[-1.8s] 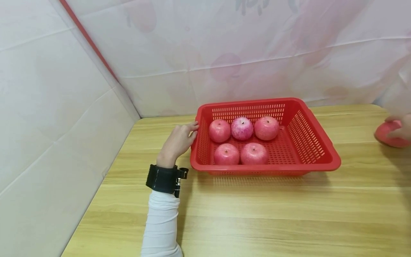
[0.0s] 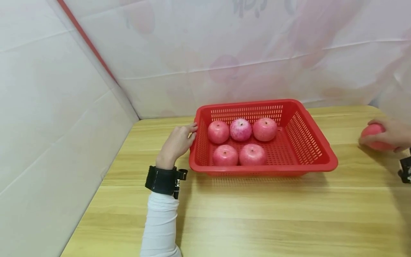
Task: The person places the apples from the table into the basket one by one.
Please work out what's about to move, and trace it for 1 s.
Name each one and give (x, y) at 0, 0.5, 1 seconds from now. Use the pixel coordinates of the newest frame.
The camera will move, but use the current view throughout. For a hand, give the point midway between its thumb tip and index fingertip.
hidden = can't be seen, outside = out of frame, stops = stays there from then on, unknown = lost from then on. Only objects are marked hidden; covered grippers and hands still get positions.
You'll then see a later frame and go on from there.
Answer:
red apple: hidden (369, 117) (360, 110)

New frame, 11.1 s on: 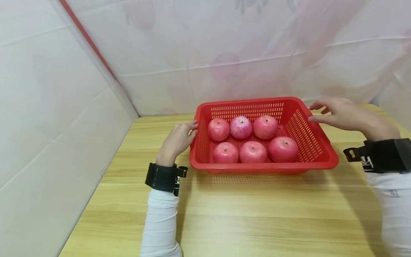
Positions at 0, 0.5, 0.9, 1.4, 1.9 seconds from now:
right hand: (314, 116) (318, 125) stops

